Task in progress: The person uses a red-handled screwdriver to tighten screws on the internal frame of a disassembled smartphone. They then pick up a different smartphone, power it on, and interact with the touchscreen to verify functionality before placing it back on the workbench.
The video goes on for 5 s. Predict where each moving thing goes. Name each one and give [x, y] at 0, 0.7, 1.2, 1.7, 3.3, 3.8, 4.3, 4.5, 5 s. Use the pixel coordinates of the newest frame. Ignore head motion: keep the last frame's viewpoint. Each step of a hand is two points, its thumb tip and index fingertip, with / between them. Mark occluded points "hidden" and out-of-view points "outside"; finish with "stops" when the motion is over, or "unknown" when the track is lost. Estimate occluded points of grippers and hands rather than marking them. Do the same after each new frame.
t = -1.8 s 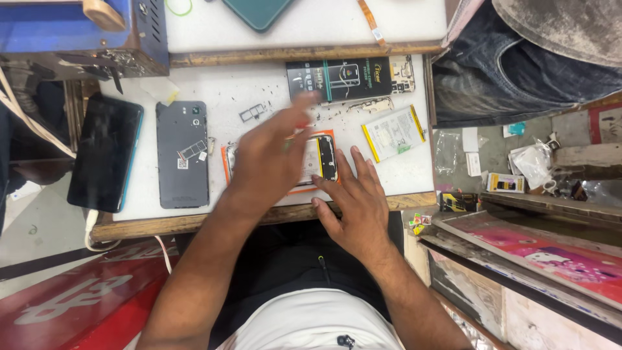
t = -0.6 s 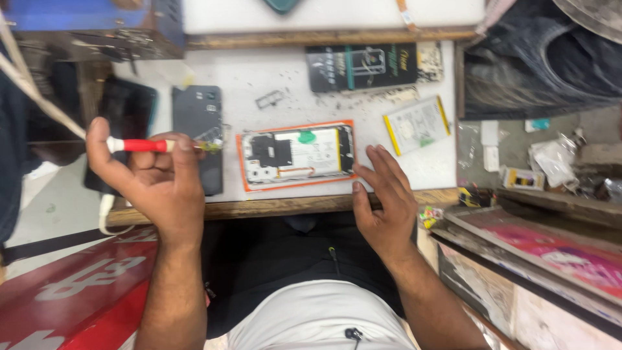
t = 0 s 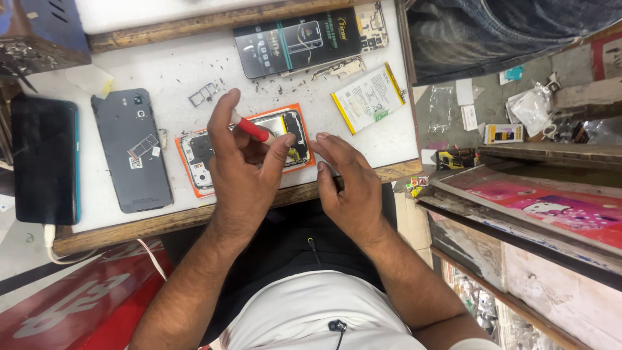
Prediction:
red-handled screwdriver: [262, 135] [262, 140] [265, 150] [271, 152] [290, 135] hidden hidden hidden hidden
left hand: [291, 140]/[237, 94] [288, 143]/[238, 103] [289, 154]/[246, 120] [291, 157]/[254, 127] [302, 161]/[310, 135] [310, 159]/[329, 137] [305, 164]/[328, 140] [303, 160]/[321, 138] [310, 164]/[331, 142]
right hand: [322, 163]/[323, 136] [317, 164]/[315, 141] [316, 168]/[313, 147] [317, 165]/[313, 146] outside unknown

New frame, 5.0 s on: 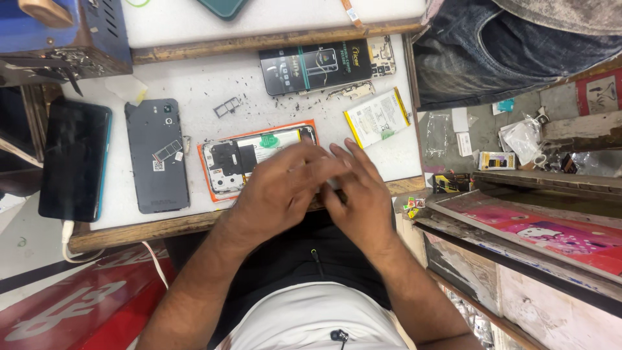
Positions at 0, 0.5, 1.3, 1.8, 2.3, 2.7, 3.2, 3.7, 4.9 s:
red-handled screwdriver: hidden hidden [195, 161] [121, 154] [153, 160] [269, 136] [267, 139] [259, 139] [257, 143]
left hand: [324, 182]/[348, 163] [331, 180]/[354, 162] [212, 166]/[170, 152] [139, 155]/[77, 146] [175, 161]/[110, 147] [283, 139]/[248, 100] [278, 141]/[244, 105] [272, 141]/[233, 107] [269, 145]/[226, 116]
right hand: [330, 187]/[330, 164] [328, 189]/[328, 164] [321, 183]/[322, 157] [336, 170]/[336, 146] [331, 173]/[329, 154] [324, 174]/[323, 154] [312, 175]/[314, 160] [313, 171]/[312, 158] [326, 170]/[342, 170]

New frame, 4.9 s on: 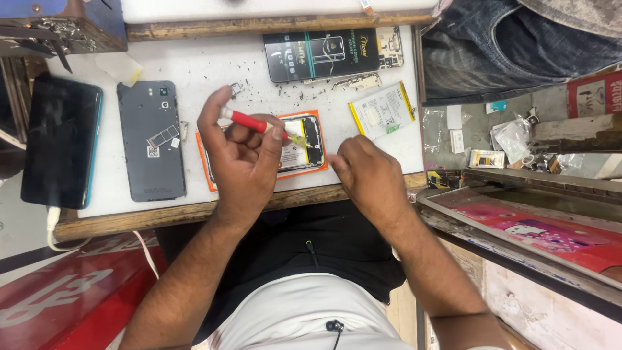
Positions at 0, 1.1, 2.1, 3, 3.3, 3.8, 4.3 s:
red-handled screwdriver: [262, 127] [333, 167] [287, 138] [288, 136] [285, 133] [287, 134] [300, 140]
left hand: [274, 130]/[231, 97] [343, 172]/[329, 156] [303, 140]/[271, 115] [301, 136]/[272, 107] [299, 134]/[266, 103] [300, 134]/[270, 104] [317, 142]/[299, 120]
right hand: [329, 158]/[346, 159] [337, 166]/[348, 159] [326, 162]/[339, 139] [321, 165]/[326, 145] stops

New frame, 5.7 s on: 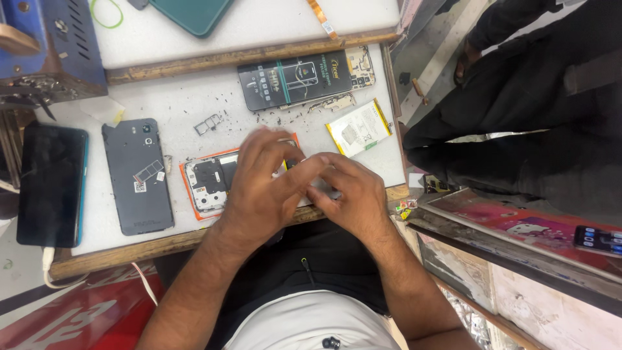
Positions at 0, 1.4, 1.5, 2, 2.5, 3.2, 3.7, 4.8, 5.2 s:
red-handled screwdriver: hidden hidden hidden [122, 196] [167, 187] [319, 174] [252, 173] [300, 183] [262, 146]
left hand: [308, 173]/[324, 155] [306, 172]/[323, 158] [310, 184]/[324, 165] [131, 193]/[121, 184] [188, 186]/[175, 186] [329, 176]/[321, 163] [268, 176]/[244, 156] [319, 186]/[293, 166] [281, 145]/[243, 118]
right hand: [309, 190]/[316, 169] [311, 191]/[314, 165] [313, 190]/[316, 163] [310, 181]/[312, 155] [314, 180]/[315, 160] [339, 171]/[340, 161] [328, 176]/[328, 164] [323, 180]/[325, 174] [310, 182]/[318, 152]

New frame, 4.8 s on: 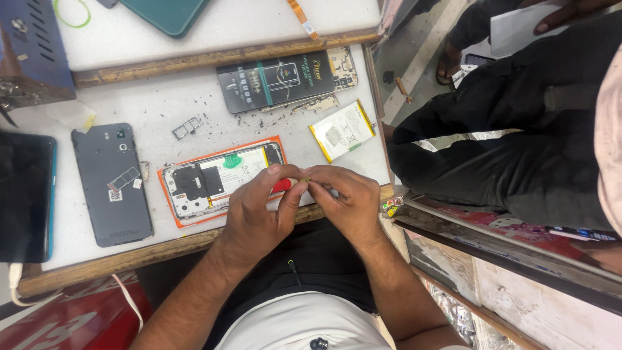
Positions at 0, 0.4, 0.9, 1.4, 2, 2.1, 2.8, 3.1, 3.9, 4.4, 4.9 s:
red-handled screwdriver: [286, 184] [245, 147] [252, 143] [249, 148] [228, 141] [227, 139] [130, 168] [72, 212] [264, 180] [272, 182] [267, 176]
left hand: [306, 186]/[278, 168] [265, 145]/[225, 119] [271, 144]/[237, 119] [268, 146]/[234, 123] [245, 138]/[192, 112] [246, 137]/[194, 109] [156, 156]/[74, 154] [96, 195]/outside [289, 179]/[245, 158] [290, 182]/[260, 161] [285, 176]/[251, 149]
right hand: [310, 180]/[311, 173] [296, 182]/[304, 152] [295, 183]/[300, 158] [294, 184]/[299, 161] [276, 150]/[281, 136] [276, 145]/[280, 138] [264, 131]/[269, 131] [269, 122]/[271, 113] [303, 177]/[309, 169] [299, 181]/[303, 173] [293, 181]/[299, 174]

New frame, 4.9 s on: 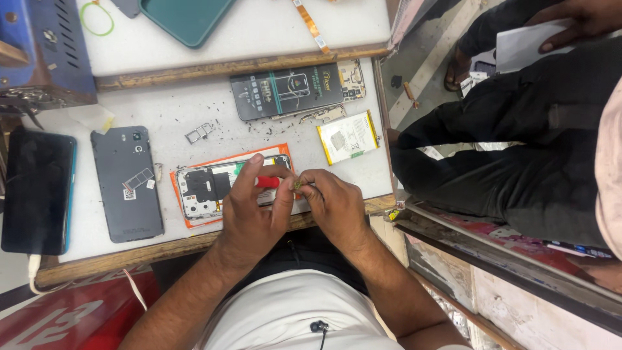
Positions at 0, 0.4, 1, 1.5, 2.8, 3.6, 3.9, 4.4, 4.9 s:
red-handled screwdriver: [274, 183] [269, 187] [256, 168] [262, 160] [264, 162] [271, 162] [269, 159] [266, 155] [263, 152]
left hand: [291, 182]/[260, 157] [286, 185]/[251, 162] [275, 164]/[240, 146] [280, 157]/[251, 138] [280, 159]/[255, 142] [282, 160]/[264, 146] [288, 171]/[299, 158] [288, 164]/[290, 142] [279, 156]/[254, 127]
right hand: [298, 186]/[305, 180] [298, 191]/[307, 183] [304, 181]/[312, 157] [310, 175]/[304, 165] [308, 175]/[302, 165] [306, 174]/[302, 167] [306, 173]/[301, 165] [308, 173]/[302, 165] [301, 173]/[294, 161]

